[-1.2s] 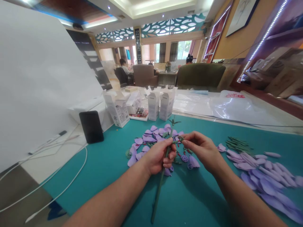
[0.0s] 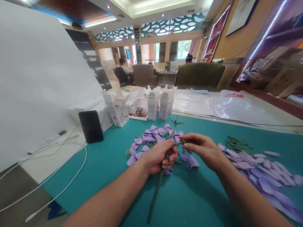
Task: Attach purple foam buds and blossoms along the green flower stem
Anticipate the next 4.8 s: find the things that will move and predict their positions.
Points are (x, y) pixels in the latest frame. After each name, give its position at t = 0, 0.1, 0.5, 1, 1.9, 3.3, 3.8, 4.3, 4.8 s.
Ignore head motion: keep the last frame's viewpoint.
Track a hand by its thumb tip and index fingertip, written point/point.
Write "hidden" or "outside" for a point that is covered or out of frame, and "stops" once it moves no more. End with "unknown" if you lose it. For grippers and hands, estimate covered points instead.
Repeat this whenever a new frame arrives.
green flower stem: (162, 172) (162, 172) (163, 173) (163, 172) (162, 171) (164, 171) (166, 166) stops
pale purple foam bud: (271, 153) (271, 153) (271, 153) (271, 153) (271, 153) (271, 153) (271, 153) (270, 150) (269, 148)
right hand: (182, 146)/(179, 140) (182, 146)/(179, 140) (182, 146)/(179, 141) (180, 145)/(177, 139) (179, 145)/(176, 140) (179, 139)/(176, 142) (185, 137)/(181, 138) (262, 136)/(256, 139) (272, 148)/(269, 150)

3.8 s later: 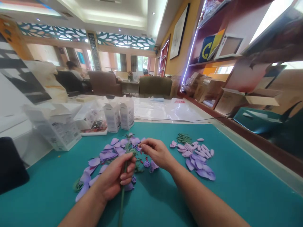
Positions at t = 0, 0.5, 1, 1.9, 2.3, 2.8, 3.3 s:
green flower stem: (124, 184) (125, 186) (125, 186) (124, 192) stops
pale purple foam bud: (200, 140) (199, 139) (198, 137) (144, 151) (145, 152) (144, 154) (143, 154)
left hand: (132, 153)/(135, 161) (135, 155)/(138, 163) (134, 155)/(137, 162) (136, 158)/(139, 167) (137, 158)/(138, 168) (137, 158)/(139, 167) (138, 159)/(136, 167)
right hand: (140, 146)/(138, 149) (193, 131)/(192, 134) (200, 137)/(199, 139) (142, 151)/(142, 151) (143, 152)/(143, 154) (142, 154)/(142, 156) (141, 155)/(141, 158)

